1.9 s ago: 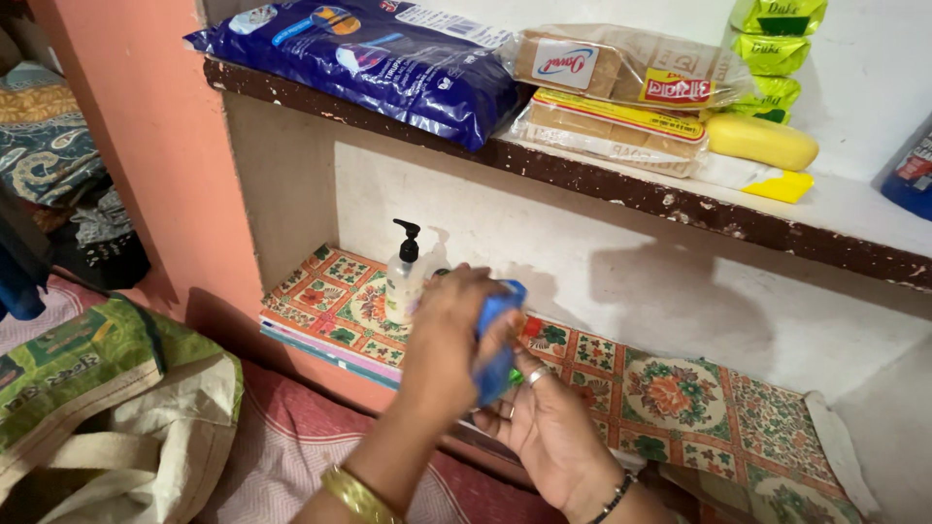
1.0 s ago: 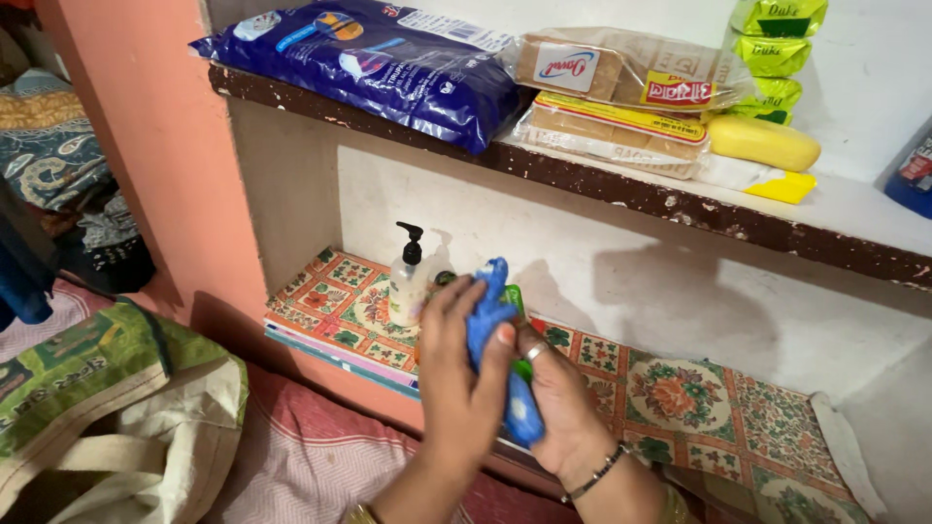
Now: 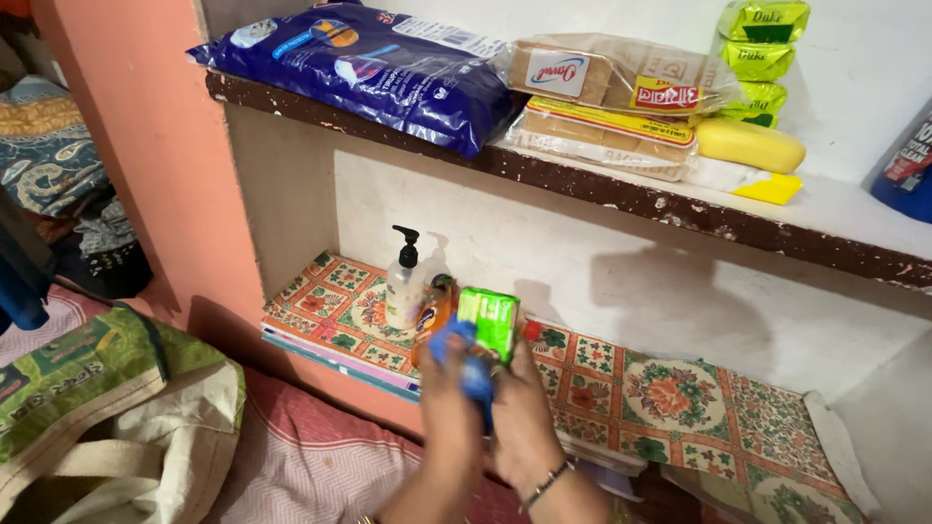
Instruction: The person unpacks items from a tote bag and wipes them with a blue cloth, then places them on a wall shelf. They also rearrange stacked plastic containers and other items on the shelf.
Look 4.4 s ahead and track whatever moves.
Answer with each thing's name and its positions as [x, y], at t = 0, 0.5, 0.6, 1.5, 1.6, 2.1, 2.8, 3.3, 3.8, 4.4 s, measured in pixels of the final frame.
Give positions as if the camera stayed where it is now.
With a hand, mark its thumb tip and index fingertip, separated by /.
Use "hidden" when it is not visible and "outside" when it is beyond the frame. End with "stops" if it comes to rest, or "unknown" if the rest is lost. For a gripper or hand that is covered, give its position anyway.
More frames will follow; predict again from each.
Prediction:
blue cloth: [466, 364] [522, 348] [622, 378] stops
green Dyna soap packet: [488, 323] [639, 314] [840, 281] outside outside outside outside outside outside outside
yellow soap bar: [748, 144] [748, 144] [748, 144] [748, 144] [748, 144] [758, 151] [778, 128] [790, 142] [812, 111] [842, 69]
white and yellow soap packet: [746, 180] [746, 180] [746, 180] [746, 180] [746, 180] [746, 176] [768, 160] [782, 172] [793, 187] [839, 109]
left hand: [448, 331]/[457, 326] [509, 308]/[478, 280] [538, 340]/[545, 318] [728, 184]/[781, 134] [752, 178]/[804, 166] [746, 157]/[792, 116] [747, 147]/[779, 108] [741, 183]/[792, 120] [786, 156]/[796, 134] [791, 123]/[827, 62]
right hand: [480, 348]/[487, 319] [604, 352]/[604, 303] [734, 337]/[740, 274] [875, 140]/[911, 100] [878, 136]/[913, 98] [876, 139]/[913, 99] [895, 224]/[916, 184] [894, 220]/[909, 180] [924, 230]/outside [897, 234]/[905, 193]

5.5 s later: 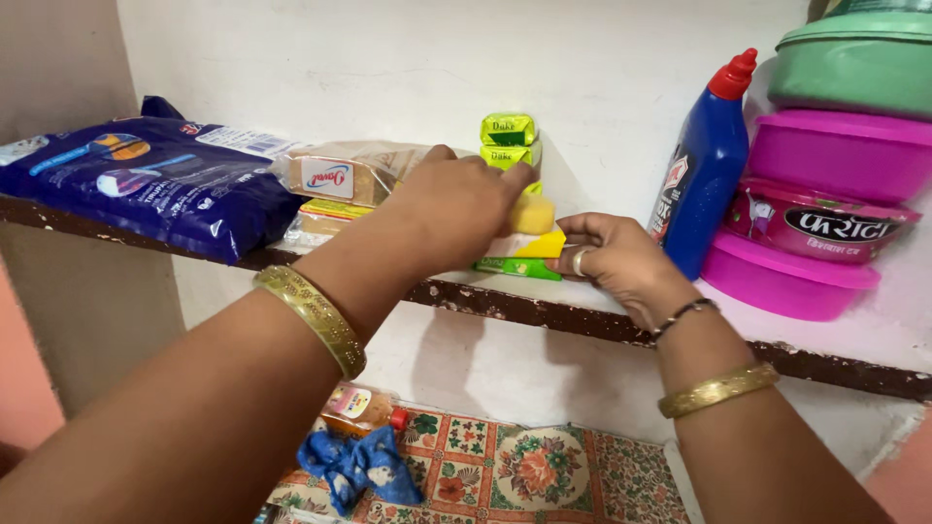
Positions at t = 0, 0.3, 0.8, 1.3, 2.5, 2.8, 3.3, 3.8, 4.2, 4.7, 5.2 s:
blue cloth: [360, 466] [360, 466] [360, 466] [360, 466] [360, 466] [360, 466] [360, 466] [360, 466] [360, 466] [280, 442] [108, 424]
yellow soap bar: [529, 215] [519, 216] [531, 212] [517, 209] [514, 208] [514, 208] [540, 209] [501, 200] [501, 200] hidden hidden
white and yellow soap packet: [527, 245] [522, 250] [533, 242] [513, 241] [512, 245] [522, 235] [538, 241] [497, 232] [497, 232] hidden hidden
left hand: [504, 238]/[521, 184] [499, 247]/[508, 196] [508, 251]/[508, 189] [494, 224]/[506, 170] [479, 315]/[482, 272] [501, 299]/[488, 253] [528, 210]/[520, 198] [284, 271]/[278, 252] [240, 437]/[240, 421] [295, 474]/[290, 440] [223, 474]/[207, 431]
right hand: [553, 260]/[547, 231] [564, 257]/[557, 209] [533, 260]/[540, 221] [540, 249]/[548, 217] [554, 249]/[555, 202] [553, 250]/[552, 208] [552, 242]/[550, 214] [542, 245]/[569, 203] [312, 469]/[314, 423] [359, 469]/[357, 454] [300, 440]/[310, 430]

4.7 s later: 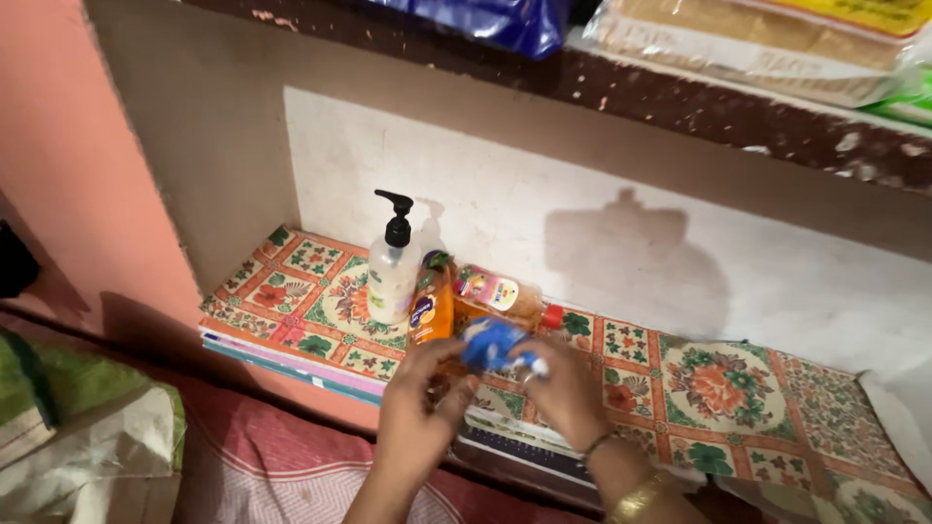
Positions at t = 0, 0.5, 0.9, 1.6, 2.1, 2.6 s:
blue cloth: [495, 349] [396, 315] [301, 282] [374, 346] [454, 396] [483, 327]
small amber bottle with red cap: [502, 297] [502, 297] [506, 296] [537, 320] [520, 345] [526, 327]
left hand: [476, 380]/[462, 339] [385, 368]/[366, 318] [313, 340]/[275, 318] [405, 362]/[385, 312] [467, 391]/[462, 336] [500, 340]/[501, 309]
right hand: [514, 374]/[508, 356] [466, 338]/[461, 326] [445, 310]/[459, 301] [556, 356]/[559, 303] [505, 357]/[505, 318] [507, 361]/[507, 319]

